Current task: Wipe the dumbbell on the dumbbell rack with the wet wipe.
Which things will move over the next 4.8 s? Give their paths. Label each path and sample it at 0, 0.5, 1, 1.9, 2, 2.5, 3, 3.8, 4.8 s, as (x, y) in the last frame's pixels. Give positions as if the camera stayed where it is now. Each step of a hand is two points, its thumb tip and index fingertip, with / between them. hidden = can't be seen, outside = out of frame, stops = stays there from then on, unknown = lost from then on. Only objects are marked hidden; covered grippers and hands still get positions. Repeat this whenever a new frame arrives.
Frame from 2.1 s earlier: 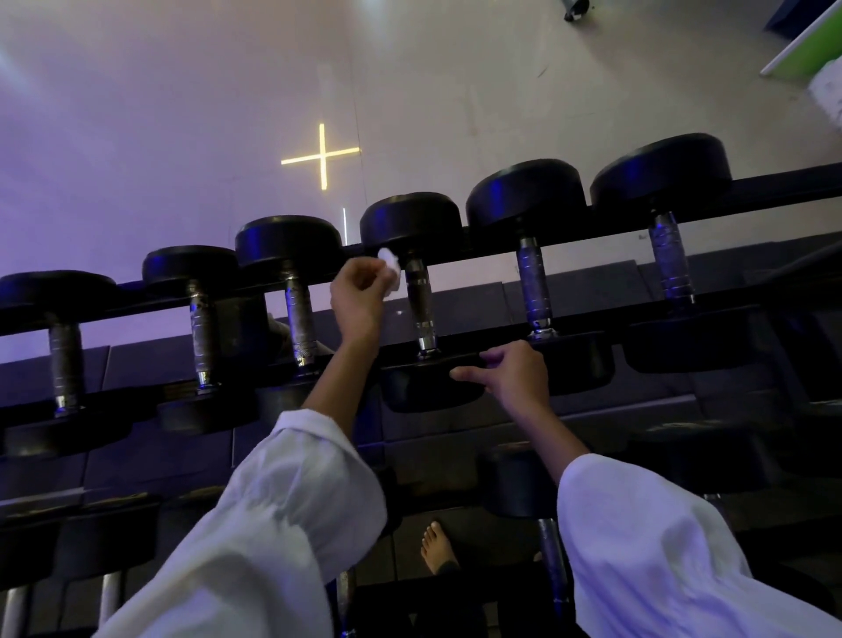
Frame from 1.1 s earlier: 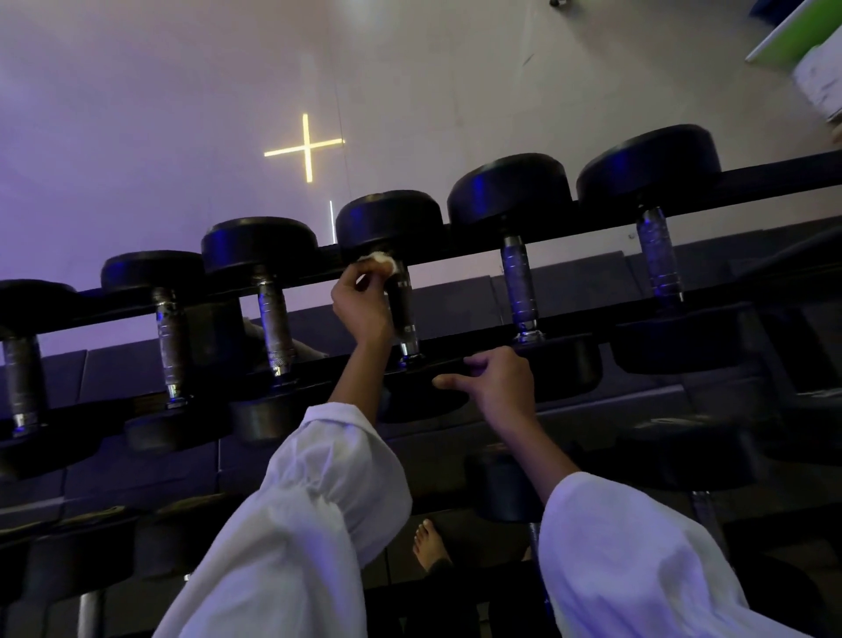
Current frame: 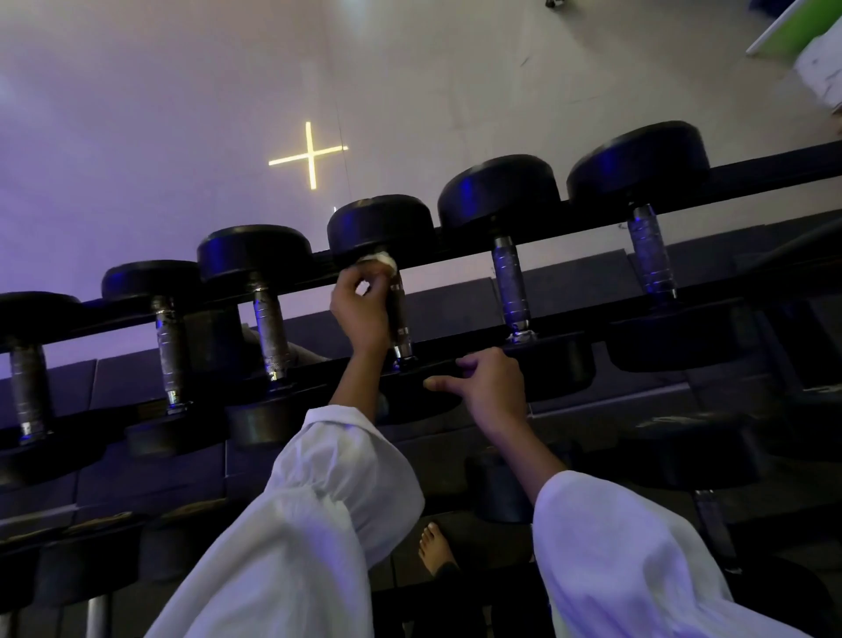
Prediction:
crumpled white wet wipe: (382, 262) (370, 277) (404, 308) (516, 252) (521, 273) (520, 250) (491, 288) (499, 268) (534, 293)
left hand: (384, 274)/(387, 271) (379, 275)/(383, 272) (405, 302)/(406, 297) (524, 259)/(513, 251) (524, 274)/(516, 267) (512, 275)/(516, 267) (492, 297)/(500, 289) (486, 263)/(505, 268) (511, 321)/(527, 312)
right hand: (428, 375)/(459, 353) (425, 376)/(457, 355) (449, 379)/(459, 366) (583, 334)/(585, 309) (572, 338)/(581, 321) (553, 359)/(571, 350) (552, 361)/(570, 347) (553, 360)/(570, 342) (557, 361)/(566, 352)

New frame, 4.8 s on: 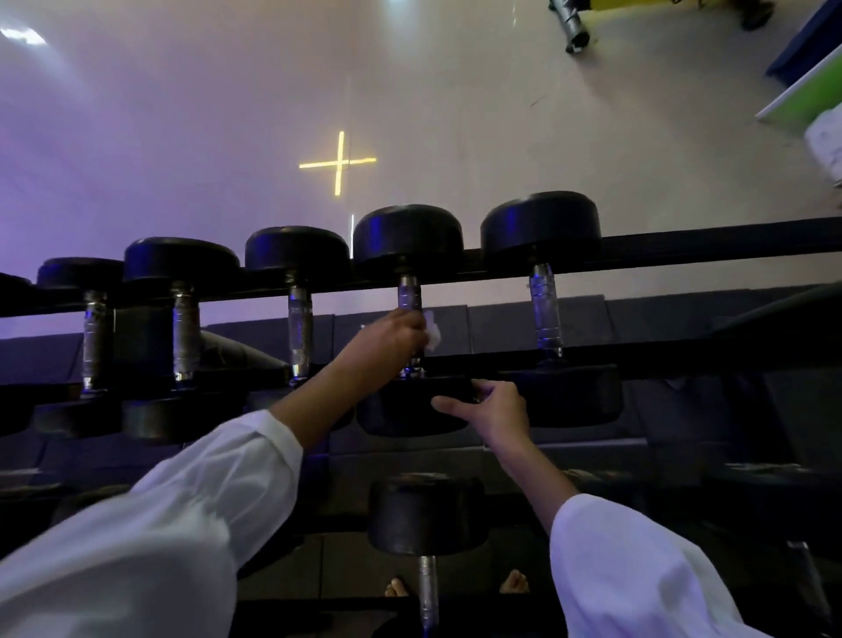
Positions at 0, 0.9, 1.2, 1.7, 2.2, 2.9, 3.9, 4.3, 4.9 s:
crumpled white wet wipe: (429, 333) (429, 299) (398, 328) (425, 307) (430, 313) (405, 357) (416, 359) (390, 303) (388, 282)
left hand: (403, 357)/(419, 350) (422, 311)/(424, 314) (406, 340)/(404, 333) (393, 284)/(426, 301) (399, 288)/(446, 307) (398, 367)/(408, 362) (395, 363)/(408, 361) (377, 320)/(385, 316) (397, 281)/(398, 284)
right hand: (428, 402)/(452, 394) (432, 400)/(456, 387) (435, 398)/(467, 381) (430, 401)/(471, 379) (432, 399)/(473, 378) (433, 399)/(473, 379) (430, 399)/(465, 381) (431, 399)/(469, 380) (434, 399)/(474, 378)

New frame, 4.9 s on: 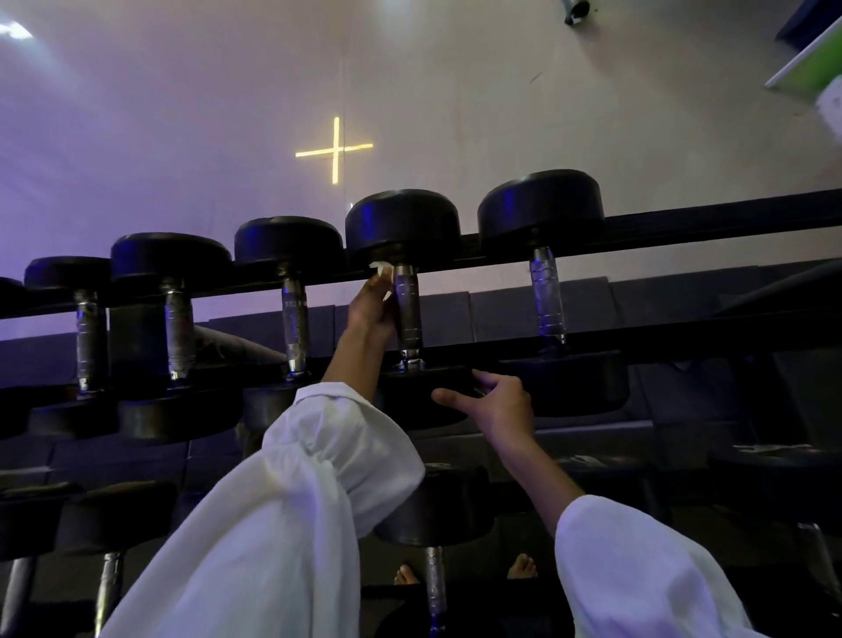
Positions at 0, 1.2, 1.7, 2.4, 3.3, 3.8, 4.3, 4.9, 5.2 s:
crumpled white wet wipe: (383, 271) (421, 262) (392, 288) (427, 413) (555, 323) (551, 298) (529, 265) (528, 297) (553, 260)
left hand: (392, 270)/(392, 273) (416, 277)/(417, 272) (394, 293)/(389, 293) (426, 402)/(427, 398) (533, 329)/(543, 324) (544, 308)/(540, 303) (525, 244)/(547, 247) (527, 296)/(543, 294) (556, 262)/(556, 258)
right hand: (433, 391)/(474, 367) (433, 390)/(474, 364) (432, 389)/(473, 366) (478, 446)/(472, 437) (575, 367)/(605, 349) (579, 370)/(617, 338) stops

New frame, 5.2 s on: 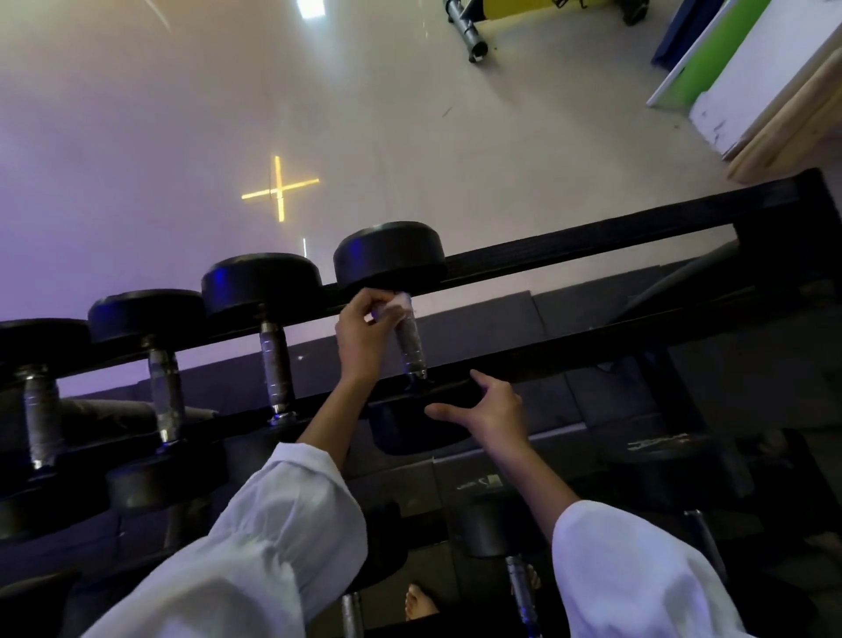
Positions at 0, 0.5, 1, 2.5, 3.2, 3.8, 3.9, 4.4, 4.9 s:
crumpled white wet wipe: (396, 305) (419, 322) (433, 358) (418, 338) (401, 372) (433, 366) (433, 365) (398, 375) (387, 289)
left hand: (400, 306)/(397, 303) (424, 330)/(424, 328) (417, 371)/(419, 371) (391, 322)/(428, 327) (407, 380)/(399, 369) (419, 380)/(431, 376) (422, 377)/(433, 375) (389, 385)/(399, 377) (387, 298)/(390, 292)

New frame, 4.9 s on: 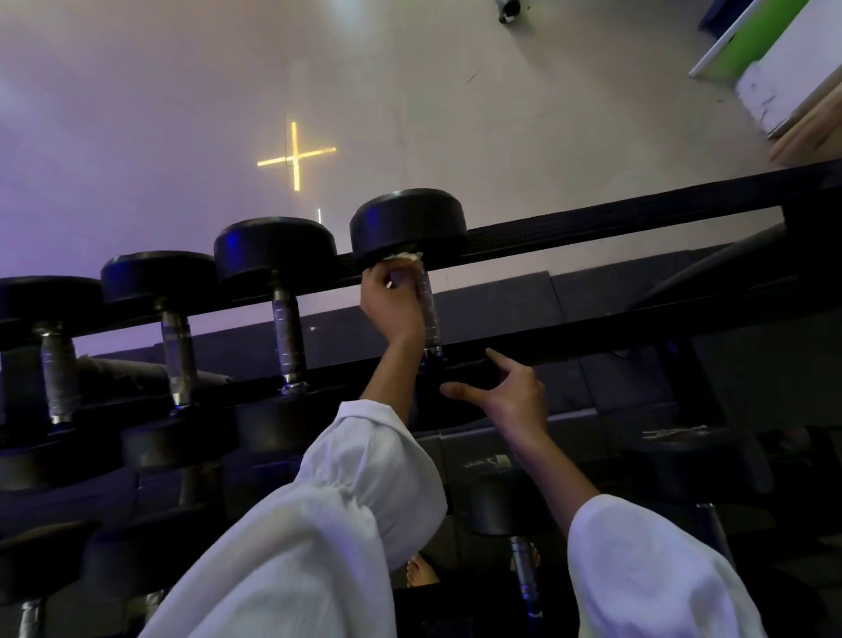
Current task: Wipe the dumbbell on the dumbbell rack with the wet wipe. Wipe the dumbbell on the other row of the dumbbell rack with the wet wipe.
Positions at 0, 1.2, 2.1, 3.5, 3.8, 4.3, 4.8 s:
crumpled white wet wipe: (405, 260) (437, 257) (394, 282) outside outside hidden outside
left hand: (405, 270)/(408, 264) (430, 283)/(437, 265) (392, 293)/(393, 277) outside outside unknown
right hand: (441, 383)/(489, 345) (443, 382)/(490, 345) (442, 385)/(489, 346) outside outside outside outside

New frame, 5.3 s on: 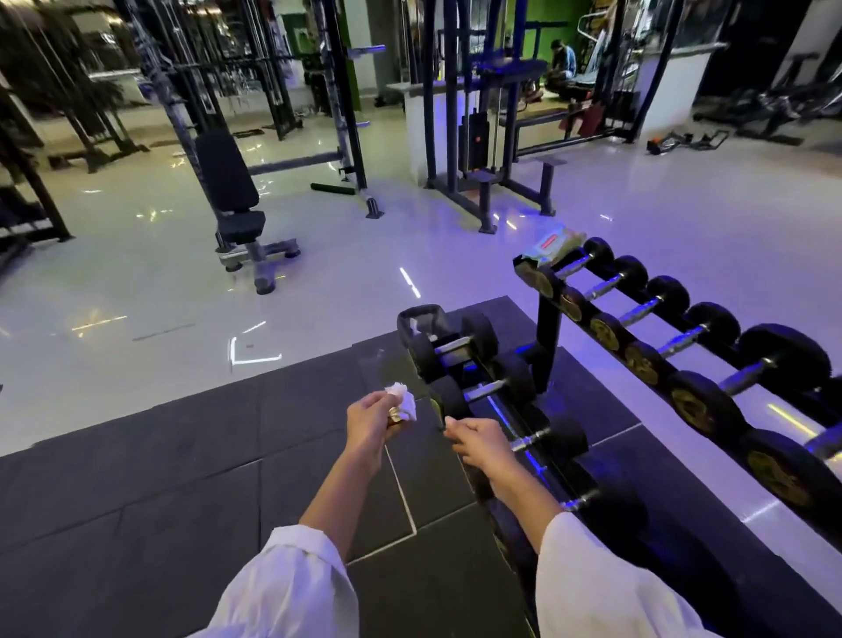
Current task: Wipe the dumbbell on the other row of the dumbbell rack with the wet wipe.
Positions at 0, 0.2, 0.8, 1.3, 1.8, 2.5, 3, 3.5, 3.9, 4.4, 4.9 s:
crumpled white wet wipe: (400, 403) (374, 342) (391, 264) (431, 263) (443, 327) (466, 336) (439, 345) (450, 342) (454, 343) stops
left hand: (399, 399)/(403, 397) (373, 342)/(377, 338) (390, 265)/(391, 264) (428, 265)/(428, 263) (441, 325)/(446, 326) (459, 337)/(461, 339) (433, 347)/(437, 342) (443, 346)/(447, 343) (450, 346)/(454, 344) (462, 346)/(465, 340) (449, 346)/(453, 348)
right hand: (443, 421)/(442, 440) (413, 360)/(410, 373) (418, 275)/(417, 285) (442, 269)/(435, 268) (432, 334)/(435, 346) (424, 348)/(436, 373) (422, 336)/(435, 374) (419, 336)/(437, 370) (424, 337)/(443, 361) (429, 351)/(442, 373) (427, 350)/(441, 377)

